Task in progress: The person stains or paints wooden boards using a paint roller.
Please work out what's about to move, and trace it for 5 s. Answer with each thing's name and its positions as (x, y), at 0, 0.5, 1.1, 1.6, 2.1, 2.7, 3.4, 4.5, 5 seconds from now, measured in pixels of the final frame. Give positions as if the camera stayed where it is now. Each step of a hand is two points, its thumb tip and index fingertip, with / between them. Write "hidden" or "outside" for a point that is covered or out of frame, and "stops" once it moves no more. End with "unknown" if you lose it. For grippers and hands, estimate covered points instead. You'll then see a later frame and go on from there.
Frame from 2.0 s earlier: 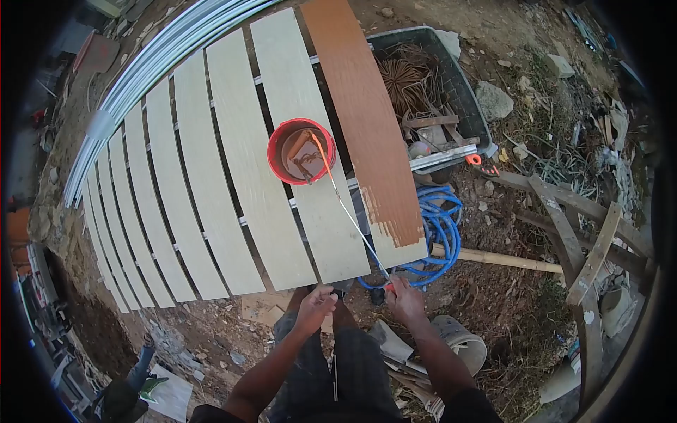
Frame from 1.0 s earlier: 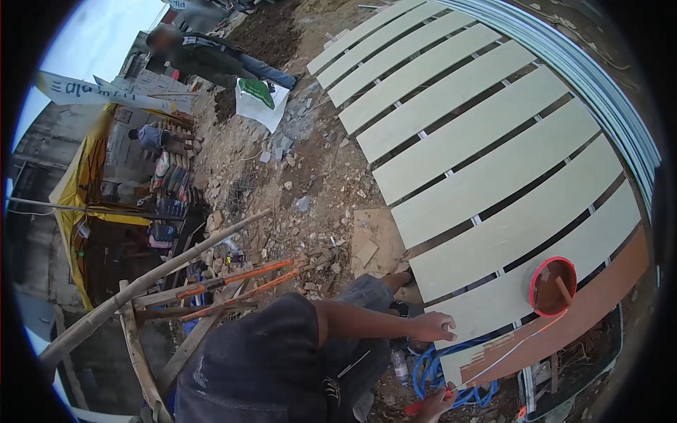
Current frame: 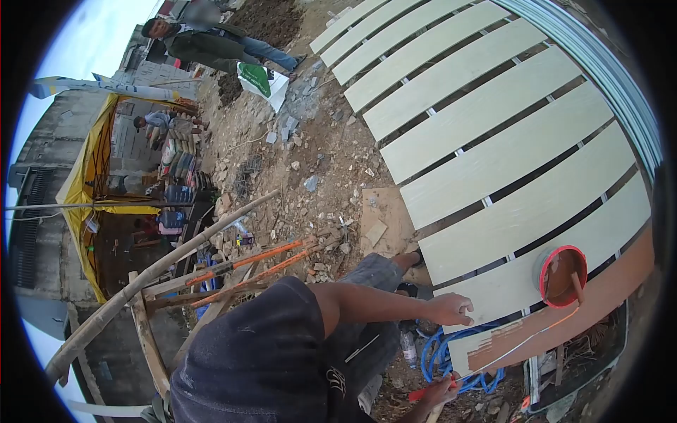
long-handled paint roller with orange grip: (515, 348) (509, 340) (499, 340) (432, 370) (489, 357) (433, 369) (437, 368) (423, 370) (399, 367)
left hand: (470, 324)/(467, 310) (453, 314)/(453, 303) (452, 325)/(451, 314) (447, 335)/(447, 324) (460, 319)/(460, 309) (435, 307)/(432, 297) (439, 295)/(435, 287) (434, 321)/(433, 309) (434, 322)/(433, 312)
right hand: (450, 376)/(453, 373) (439, 375)/(442, 372) (420, 378)/(425, 374) (368, 390)/(371, 392) (433, 376)/(432, 378) (374, 385)/(373, 388) (379, 386)/(378, 389) (365, 385)/(366, 388) (345, 379)/(348, 383)

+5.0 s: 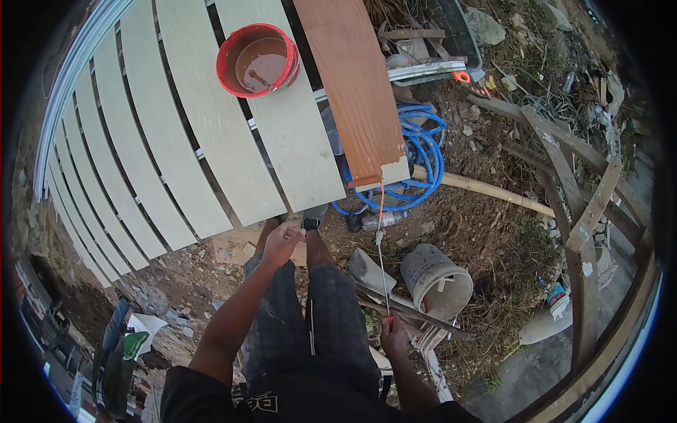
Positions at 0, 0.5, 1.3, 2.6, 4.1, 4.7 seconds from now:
long-handled paint roller with orange grip: (381, 253) (382, 265) (344, 249) (323, 241) (421, 207) (412, 192)
left hand: (303, 232)/(298, 228) (308, 231)/(302, 225) (252, 239)/(248, 231) (253, 245)/(250, 237) (338, 254)/(330, 248) (328, 244)/(318, 239)
right hand: (384, 320)/(393, 312) (385, 329)/(394, 322) (314, 308)/(322, 306) (277, 278)/(284, 276) (434, 274)/(441, 265) (419, 264)/(426, 255)

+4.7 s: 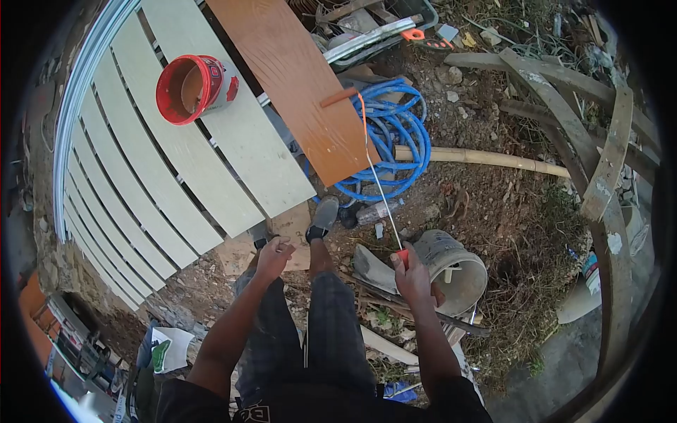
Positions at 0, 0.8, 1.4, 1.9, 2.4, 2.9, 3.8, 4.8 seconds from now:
long-handled paint roller with orange grip: (376, 177) (377, 215) (380, 241) (361, 209) (380, 187) (272, 19) (260, 38) (223, 26)
left hand: (295, 246)/(289, 242) (316, 246)/(305, 237) (309, 242)/(304, 236) (293, 241)/(288, 239) (284, 240)/(282, 238) (253, 210)/(254, 209) (235, 195)/(238, 196) (232, 195)/(236, 197)
right hand: (394, 259)/(406, 247) (393, 294)/(405, 281) (392, 315)/(406, 302) (379, 289)/(391, 274) (398, 272)/(412, 264) (295, 59)/(320, 67) (282, 88)/(305, 94) (236, 66)/(260, 67)

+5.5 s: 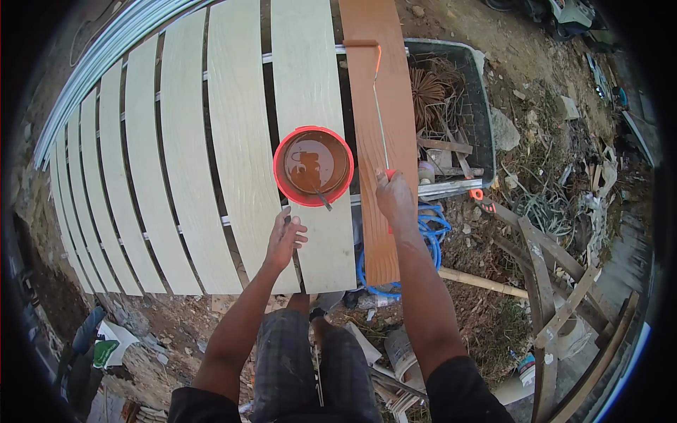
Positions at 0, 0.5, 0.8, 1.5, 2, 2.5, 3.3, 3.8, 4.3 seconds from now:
long-handled paint roller with orange grip: (379, 116) (388, 220) (385, 314) (412, 289) (425, 113) (396, 26) (423, 261) (386, 73) (371, 17)
left hand: (295, 218)/(290, 210) (292, 213)/(287, 209) (307, 260)/(301, 254) (307, 296)/(306, 294) (270, 286)/(276, 289) (260, 292)/(266, 298) (292, 308)/(292, 309) (276, 300)/(278, 302) (275, 299)/(278, 301)
right hand: (378, 171)/(392, 179) (384, 291)/(394, 294) (379, 369)/(386, 368) (404, 343)/(410, 345) (434, 165)/(443, 177) (399, 54)/(408, 69) (428, 326)/(440, 323) (398, 125)/(414, 134) (384, 65)/(396, 75)

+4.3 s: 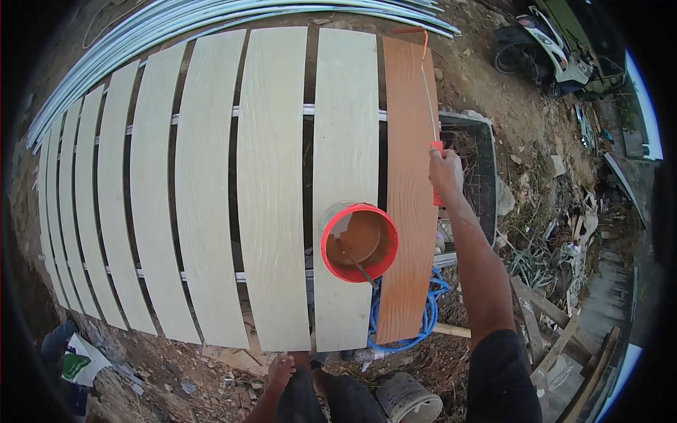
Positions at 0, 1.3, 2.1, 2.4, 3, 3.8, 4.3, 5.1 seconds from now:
long-handled paint roller with orange grip: (428, 95) (403, 101) (407, 97) (412, 108) (409, 109) (423, 104) (428, 94) (416, 139)
left hand: (290, 358)/(290, 359) (290, 345)/(286, 344) (320, 352)/(312, 347) (373, 355)/(373, 356) (374, 344)/(377, 343) (376, 342)/(375, 342) (374, 334)/(374, 336) (364, 349)/(363, 346)
right hand: (433, 148)/(439, 157) (411, 158)/(421, 154) (417, 142)/(425, 142) (418, 141)/(424, 141) (413, 145)/(422, 142) (434, 141)/(442, 135) (436, 129)/(444, 124) (433, 208)/(440, 195)

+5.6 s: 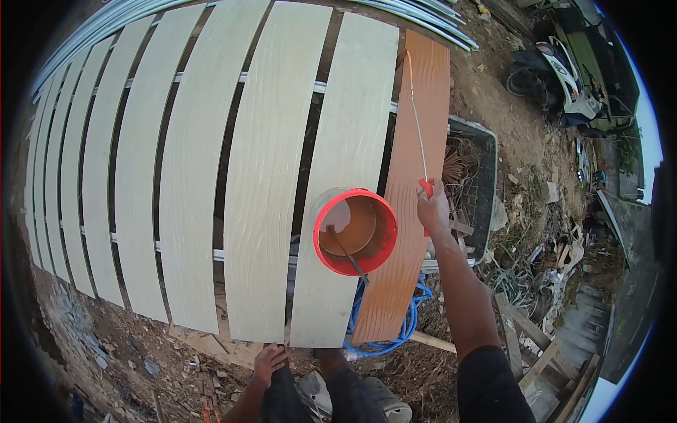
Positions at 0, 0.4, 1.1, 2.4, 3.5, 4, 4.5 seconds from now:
long-handled paint roller with orange grip: (417, 123) (415, 164) (426, 160) (422, 173) (407, 193) (400, 214) (397, 207)
left hand: (273, 349)/(277, 346) (275, 345)/(278, 341) (267, 340)/(268, 337) (278, 351)/(278, 344) (246, 342)/(247, 336) (257, 344)/(257, 337) (247, 345)/(247, 338)
right hand: (424, 194)/(432, 184) (415, 245)/(425, 234) (416, 244)/(428, 233) (411, 250)/(423, 237) (396, 273)/(410, 261) (392, 295)/(403, 283) (391, 279)/(401, 269)

